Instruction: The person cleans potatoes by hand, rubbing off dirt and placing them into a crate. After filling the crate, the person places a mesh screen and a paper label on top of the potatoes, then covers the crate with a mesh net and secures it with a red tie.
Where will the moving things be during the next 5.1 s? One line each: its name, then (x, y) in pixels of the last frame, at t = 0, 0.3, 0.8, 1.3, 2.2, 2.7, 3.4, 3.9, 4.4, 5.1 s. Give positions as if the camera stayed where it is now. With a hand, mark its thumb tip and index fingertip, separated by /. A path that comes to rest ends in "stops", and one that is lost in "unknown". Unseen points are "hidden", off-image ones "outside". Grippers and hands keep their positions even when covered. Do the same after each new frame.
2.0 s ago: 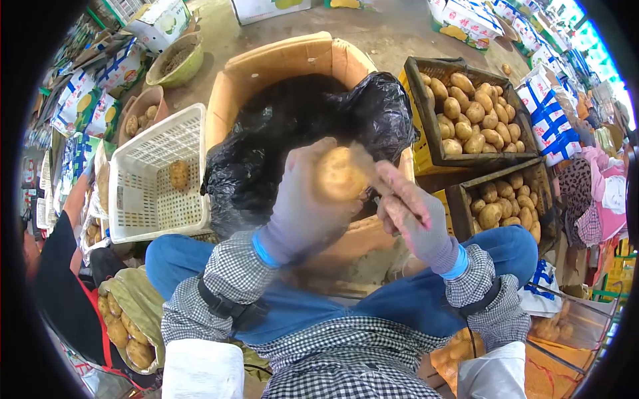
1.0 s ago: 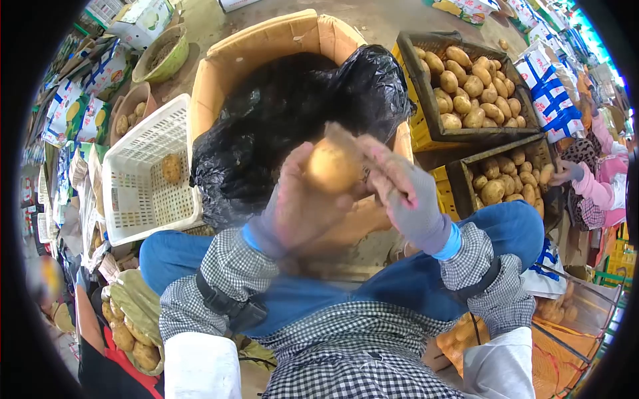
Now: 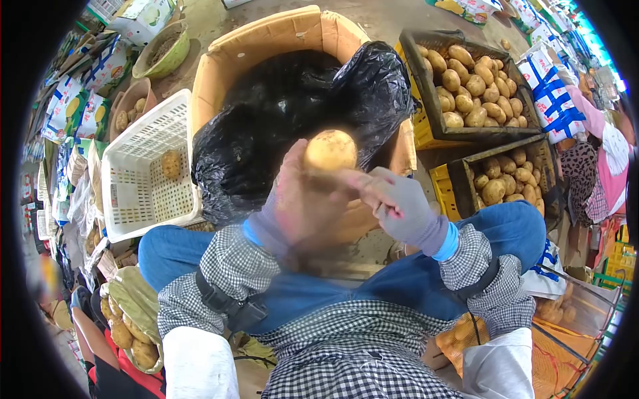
round yellow potato: (332, 155) (332, 158) (333, 168) (363, 167) (360, 177) (502, 153) hidden hidden hidden hidden
flat scraper with green string: (334, 178) (339, 181) (360, 151) (367, 132) (392, 120) (515, 126) (513, 122) (500, 118) (493, 113) (348, 136)
oval yellow potato: hidden hidden hidden hidden hidden hidden hidden hidden (333, 119) (323, 142)
black plastic bag: (294, 132) (294, 132) (294, 132) (294, 132) (294, 132) (294, 132) (312, 141) (316, 139) (296, 125) (296, 125)
left hand: (300, 137)/(344, 148) (302, 138)/(351, 152) (305, 150)/(358, 168) (365, 205)/(341, 132) (361, 205)/(350, 155) (304, 127)/(302, 112) (322, 123)/(317, 121) (320, 117)/(312, 118) (342, 127)/(336, 113) (340, 172)/(309, 116)
right hand: (377, 191)/(348, 172) (374, 189)/(348, 179) (389, 181)/(372, 151) (380, 175)/(368, 146) (385, 195)/(380, 156) (496, 159)/(512, 137) (517, 150)/(514, 139) (506, 149)/(501, 132) (515, 125)/(498, 120) (370, 172)/(361, 142)

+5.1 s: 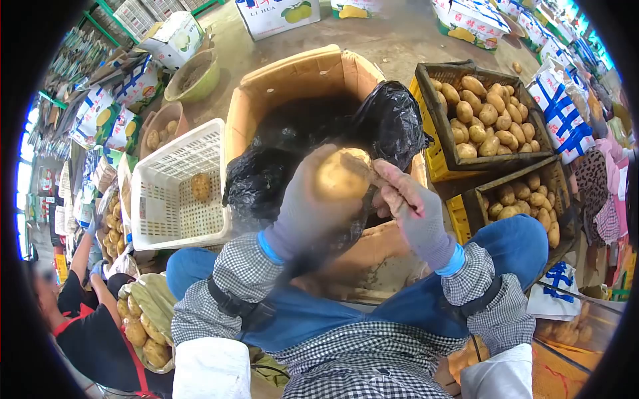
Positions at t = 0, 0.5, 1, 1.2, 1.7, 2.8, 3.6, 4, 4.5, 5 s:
flat scraper with green string: (363, 170) (357, 189) (394, 150) (382, 158) (359, 166) hidden hidden (370, 133) (533, 160) (511, 160)
oval yellow potato: (342, 175) (346, 173) (346, 179) (345, 183) (339, 179) (375, 170) (372, 180) (327, 167) (523, 186) hidden
black plastic bag: (315, 160) (315, 160) (315, 160) (315, 160) (315, 160) (315, 160) (315, 160) (315, 160) (315, 160) (327, 173)
left hand: (356, 200)/(331, 152) (367, 206)/(335, 151) (320, 161)/(354, 160) (319, 162)/(362, 164) (319, 167)/(349, 166) (369, 206)/(350, 151) (336, 177)/(346, 161) (316, 170)/(315, 136) (340, 153)/(337, 152) (359, 165)/(356, 161)
right hand: (381, 201)/(374, 175) (380, 206)/(373, 178) (406, 175)/(401, 148) (398, 176)/(390, 157) (372, 200)/(365, 175) (379, 189)/(370, 168) (367, 210)/(366, 176) (342, 200)/(360, 153) (518, 204)/(530, 171) (524, 173)/(524, 161)

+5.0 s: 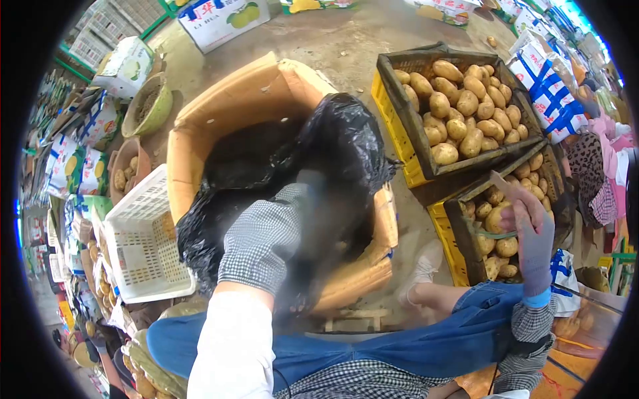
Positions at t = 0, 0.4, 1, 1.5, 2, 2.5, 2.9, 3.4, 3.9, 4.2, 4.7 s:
flat scraper with green string: (503, 186) (494, 166) (294, 291) (320, 242) (316, 245) (324, 239) (313, 265) (304, 277) (304, 291) (330, 230) (328, 235)
large speckled potato: hidden (311, 189) (291, 290) (291, 285) (302, 268) (299, 282) (289, 274) (282, 273) (291, 273) (288, 284) (317, 274)
black plastic bag: (290, 199) (269, 206) stops
left hand: (323, 184)/(320, 179) (308, 178)/(321, 176) (265, 275)/(296, 264) (260, 271)/(308, 257) (264, 246)/(315, 244) (260, 266)/(312, 255) (256, 262)/(304, 244) (316, 296)/(324, 265) (258, 257)/(301, 252) (247, 273)/(294, 246) (337, 308)/(280, 241)
right hand: (519, 205)/(519, 184) (517, 189)/(498, 171) (344, 304)/(309, 306) (343, 269)/(336, 240) (340, 270)/(328, 243) (348, 268)/(341, 242) (342, 289)/(323, 265) (340, 288)/(319, 275) (346, 297)/(311, 298) (348, 270)/(332, 232) (346, 270)/(323, 249)

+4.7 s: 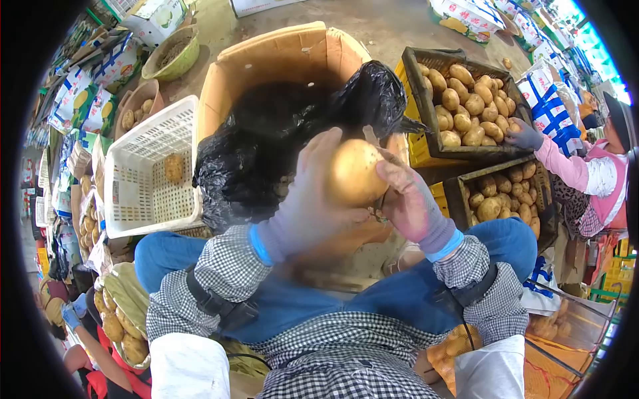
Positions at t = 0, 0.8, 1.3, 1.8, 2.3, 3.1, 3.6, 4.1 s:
flat scraper with green string: (372, 139) (398, 140) (395, 140) (398, 144) (473, 144) (527, 147) (426, 103) (328, 134)
large speckled potato: (356, 173) (373, 165) (381, 171) (379, 173) (521, 205) hidden hidden hidden
oblong brownish potato: hidden hidden hidden hidden hidden hidden (346, 128) (337, 176)
black plastic bag: (294, 144) (294, 144) (294, 144) (294, 144) (301, 159) (280, 158) (297, 138) (297, 138)
left hand: (366, 213)/(336, 132) (369, 200)/(348, 143) (367, 216)/(358, 187) (352, 183)/(347, 170) (310, 179)/(311, 173) (293, 157)/(285, 152) (354, 143)/(344, 110) (331, 156)/(325, 150)
right hand: (386, 167)/(362, 156) (404, 148)/(371, 145) (418, 155)/(374, 152) (405, 170)/(377, 156) (523, 208)/(535, 191) (542, 168)/(541, 160) (427, 163)/(428, 123) (332, 203)/(332, 148)

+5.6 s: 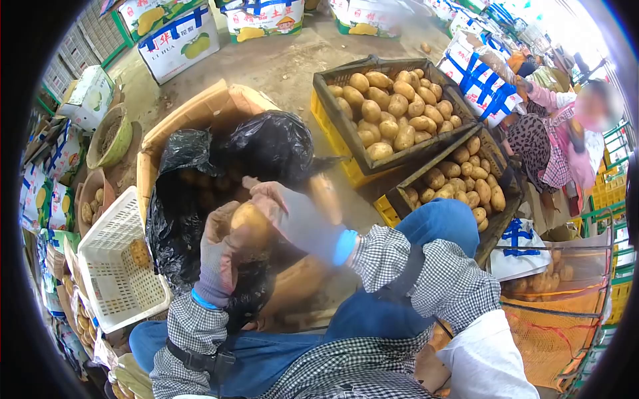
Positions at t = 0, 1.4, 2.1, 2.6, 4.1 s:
flat scraper with green string: (254, 185) (246, 168) (428, 135) (424, 135) (286, 186)
oblong brownish potato: (251, 224) (245, 224) (422, 171) hidden hidden
left hand: (238, 224)/(238, 207) (254, 243)/(238, 198) (234, 242)/(229, 227) (254, 197)/(252, 198) (288, 269)/(269, 232)
right hand: (255, 213)/(256, 192) (270, 240)/(247, 191) (425, 187)/(429, 149) (439, 146)/(437, 130) (302, 224)/(288, 208)

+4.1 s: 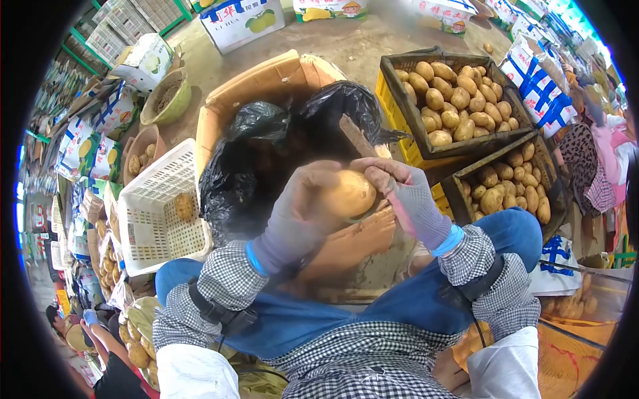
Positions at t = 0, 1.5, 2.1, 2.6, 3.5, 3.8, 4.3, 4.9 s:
smooth tan potato: (348, 194) (435, 115) (427, 121) stops
left hand: (346, 221)/(336, 178) (358, 63)/(359, 57) (362, 60)/(362, 64) stops
right hand: (369, 176)/(356, 163) (447, 116)/(438, 109) (442, 107)/(445, 100) (428, 110)/(447, 99) (441, 108)/(440, 98) (447, 92)/(444, 86) (459, 102)/(458, 95) (441, 116)/(445, 107)

